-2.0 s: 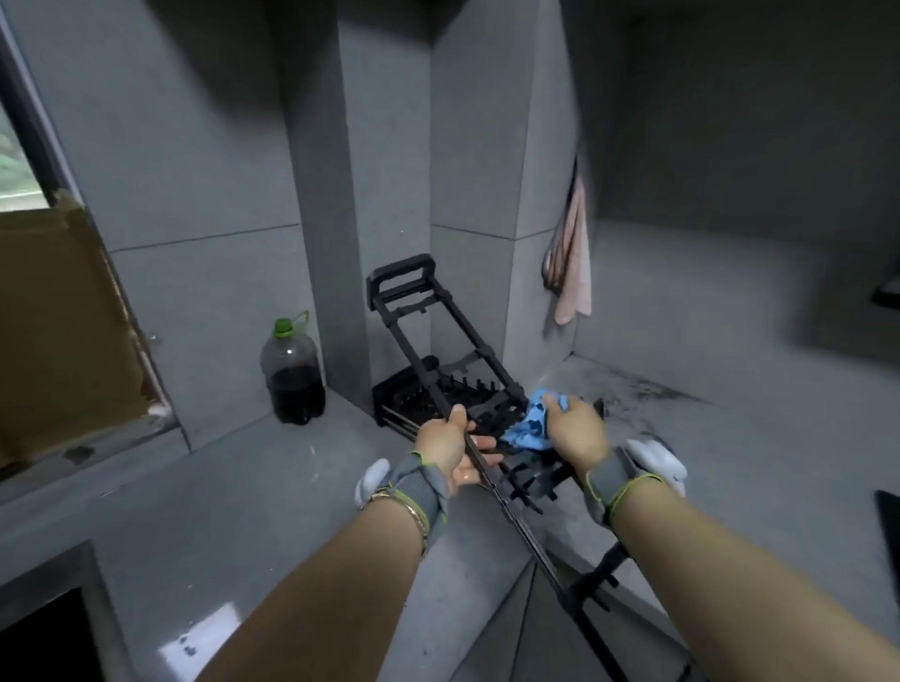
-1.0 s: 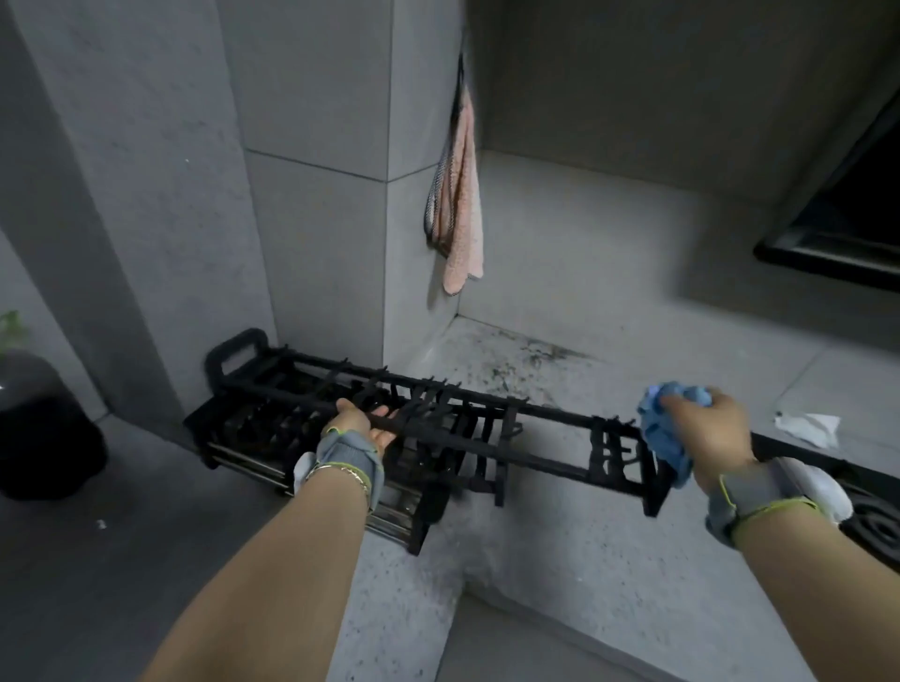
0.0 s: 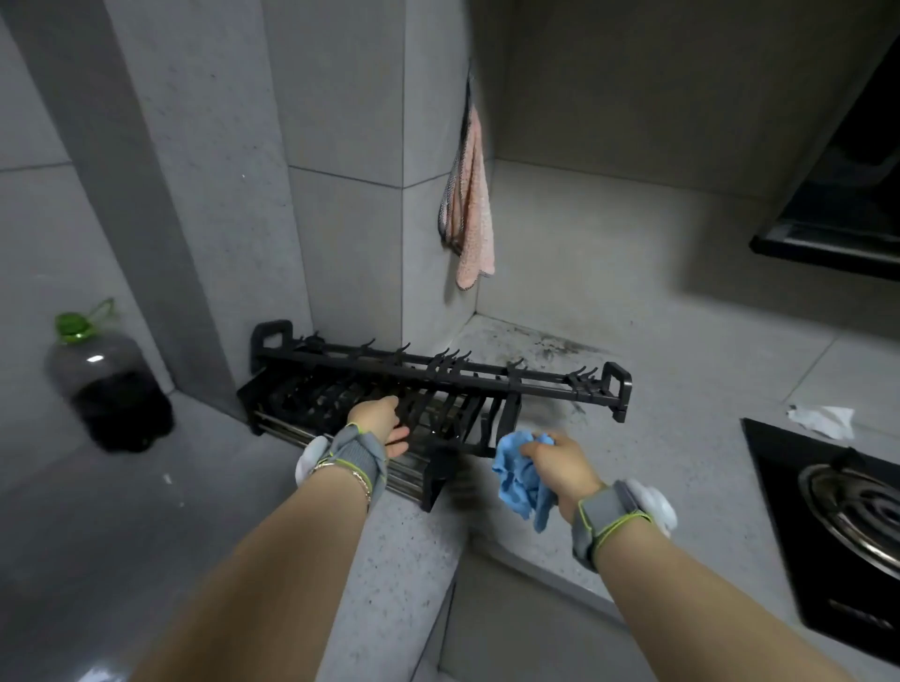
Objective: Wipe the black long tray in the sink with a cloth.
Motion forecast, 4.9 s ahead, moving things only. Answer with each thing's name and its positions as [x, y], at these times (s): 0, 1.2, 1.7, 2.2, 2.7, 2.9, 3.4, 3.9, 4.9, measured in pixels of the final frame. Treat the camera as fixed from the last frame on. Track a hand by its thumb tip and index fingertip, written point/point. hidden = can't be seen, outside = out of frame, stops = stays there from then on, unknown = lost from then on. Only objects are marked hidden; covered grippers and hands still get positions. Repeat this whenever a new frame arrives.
blue cloth: [523, 475] hidden hidden outside outside outside hidden hidden hidden

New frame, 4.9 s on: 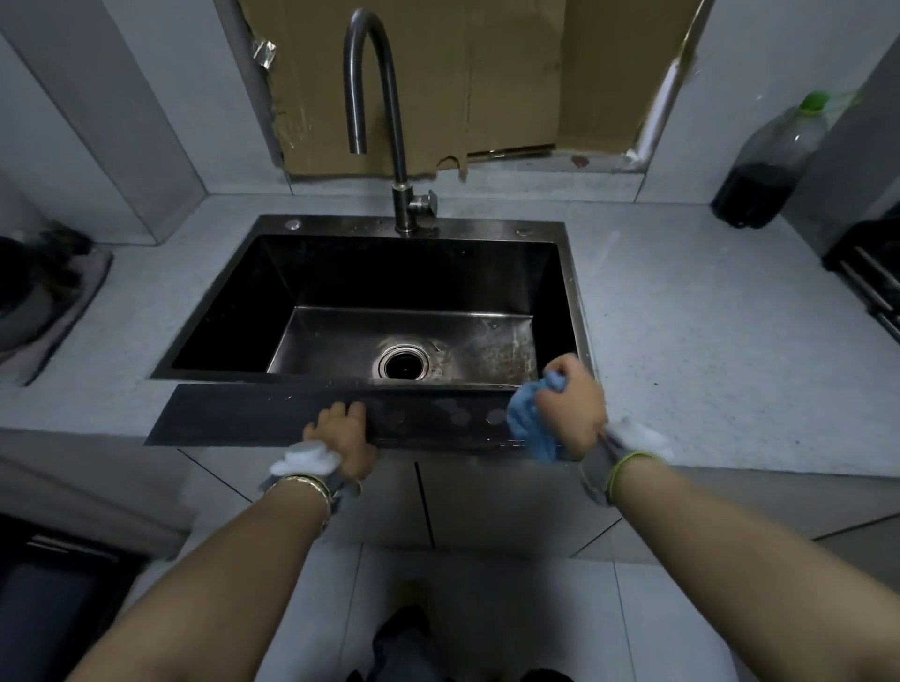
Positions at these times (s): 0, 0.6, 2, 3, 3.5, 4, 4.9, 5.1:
blue cloth: [532, 416] [554, 398] [489, 378] [538, 433] [472, 429] [351, 418] [330, 392] [406, 395]
left hand: [372, 436]/[361, 411] [477, 443]/[451, 372] [480, 446]/[451, 370] [480, 447]/[456, 375] [415, 447]/[390, 367] [359, 437]/[330, 370] [352, 447]/[326, 366] [354, 450]/[320, 362]
right hand: [546, 390]/[543, 374] [505, 414]/[539, 402] [481, 382]/[487, 379] [552, 435]/[557, 440] [486, 425]/[490, 421] [361, 437]/[363, 418] [328, 399]/[327, 391] [428, 390]/[431, 369]

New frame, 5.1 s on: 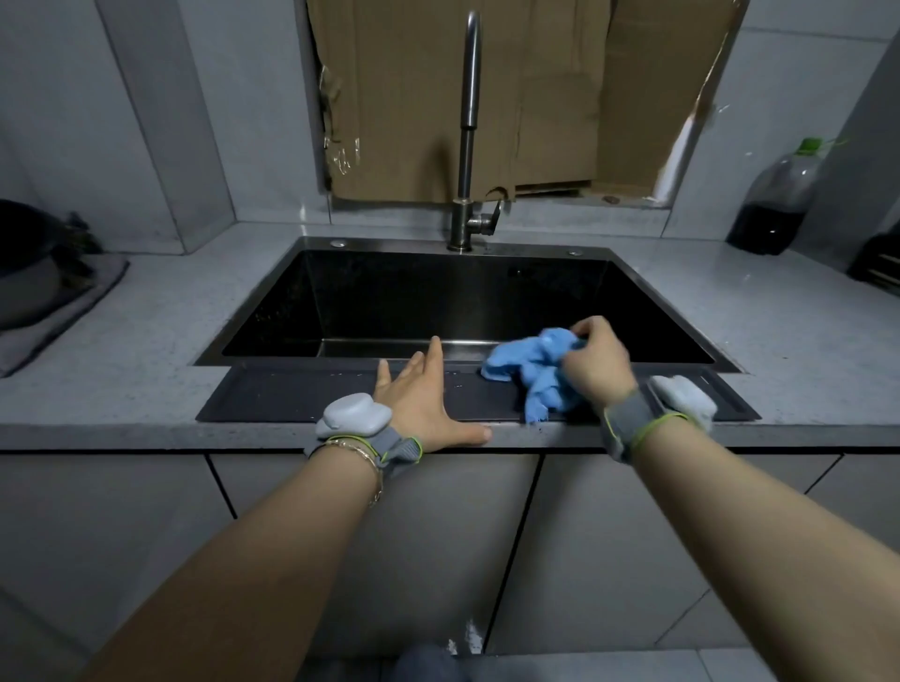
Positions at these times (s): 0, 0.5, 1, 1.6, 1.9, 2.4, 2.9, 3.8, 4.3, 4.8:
blue cloth: [537, 368] [506, 382] [381, 363] [295, 377] [383, 376] [285, 381] [323, 328] [497, 313] [497, 321] [497, 328]
left hand: [491, 430]/[433, 330] [286, 350]/[232, 340] [257, 327]/[230, 336] [388, 374]/[356, 341] [441, 390]/[439, 362] [302, 379]/[291, 385] [328, 320]/[332, 322] [493, 319]/[499, 321] [488, 319]/[485, 323] [479, 327]/[483, 319]
right hand: [571, 354]/[568, 333] [506, 371]/[523, 347] [343, 397]/[348, 357] [419, 350]/[397, 343] [454, 378]/[438, 356] [458, 387]/[445, 353] [452, 346]/[441, 281] [501, 301]/[494, 287] [508, 312]/[504, 322] [500, 329]/[511, 330]

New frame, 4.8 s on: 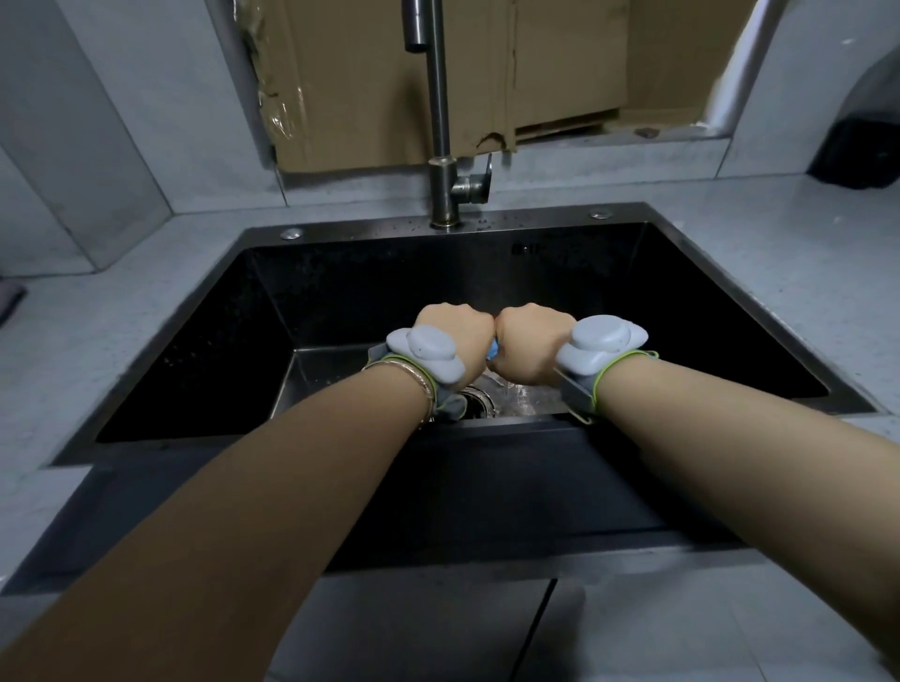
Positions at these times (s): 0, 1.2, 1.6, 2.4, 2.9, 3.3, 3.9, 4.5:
blue cloth: [492, 350] [409, 376] [517, 361] [752, 552] [744, 665] [782, 513] outside [882, 560]
long black tray: [464, 499] [606, 532] outside outside outside [746, 564] [575, 467] [562, 443]
left hand: [467, 349]/[473, 336] outside [434, 345]/[455, 391] [808, 342]/[739, 343] [651, 118]/[586, 148] [608, 383]/[625, 18] [523, 420]/[500, 323] [418, 377]/[375, 334]
right hand: [495, 352]/[511, 354] [428, 370]/[449, 374] [495, 245]/[471, 301] [737, 525]/[773, 528] [733, 647]/outside [768, 549]/[745, 524] outside outside

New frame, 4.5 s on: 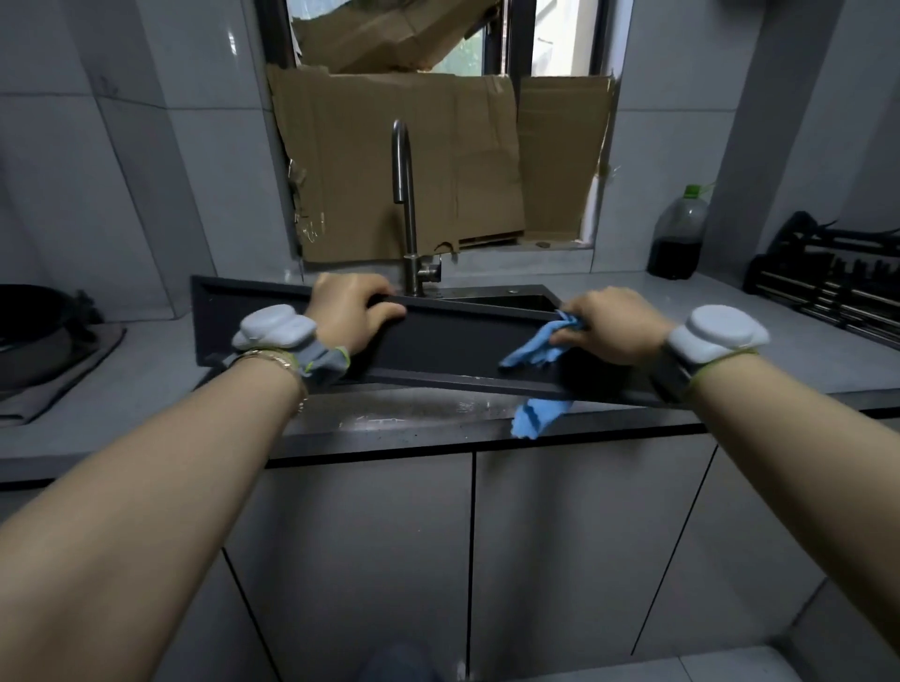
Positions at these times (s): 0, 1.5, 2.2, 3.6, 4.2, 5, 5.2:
blue cloth: [543, 359] [567, 303] [516, 303] [503, 344] [504, 377] [465, 480] [478, 469]
long black tray: [453, 345] [335, 375] [469, 364] [479, 318] [460, 273] [370, 217] [355, 216]
left hand: [400, 298]/[386, 292] [451, 277]/[433, 296] [468, 252]/[461, 289] [441, 242]/[449, 275] [438, 281]/[449, 311] [379, 277]/[403, 315] [417, 285]/[419, 311]
right hand: [543, 333]/[566, 336] [571, 285]/[581, 295] [509, 310]/[509, 317] [509, 343]/[505, 363] [509, 374]/[507, 394] [472, 448]/[459, 442] [490, 446]/[486, 426]

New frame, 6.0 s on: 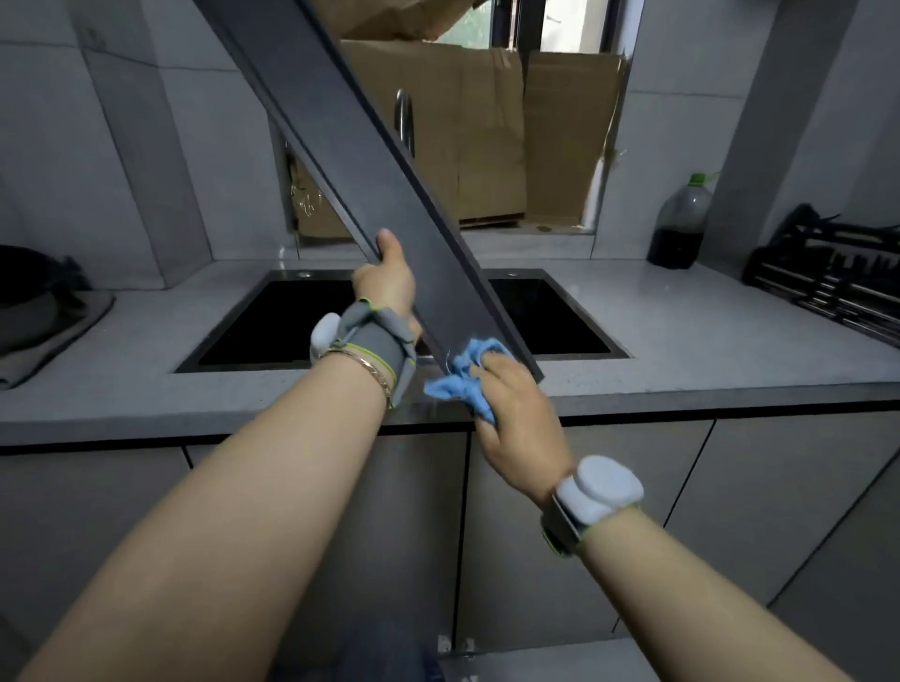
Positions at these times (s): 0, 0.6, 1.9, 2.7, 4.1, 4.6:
blue cloth: [468, 377] [486, 423] [525, 363] [468, 326] [506, 244] [501, 308]
long black tray: [366, 176] [345, 192] [422, 245] [448, 200] [524, 278] [516, 339]
left hand: [375, 219]/[387, 262] [370, 247]/[398, 278] [441, 277]/[472, 272] [444, 242]/[479, 261] [506, 391]/[513, 367] [511, 326]/[526, 291]
right hand: [487, 408]/[468, 383] [488, 404]/[484, 404] [530, 354]/[545, 313] [472, 330]/[469, 276] [519, 170]/[589, 155] [510, 274]/[556, 250]

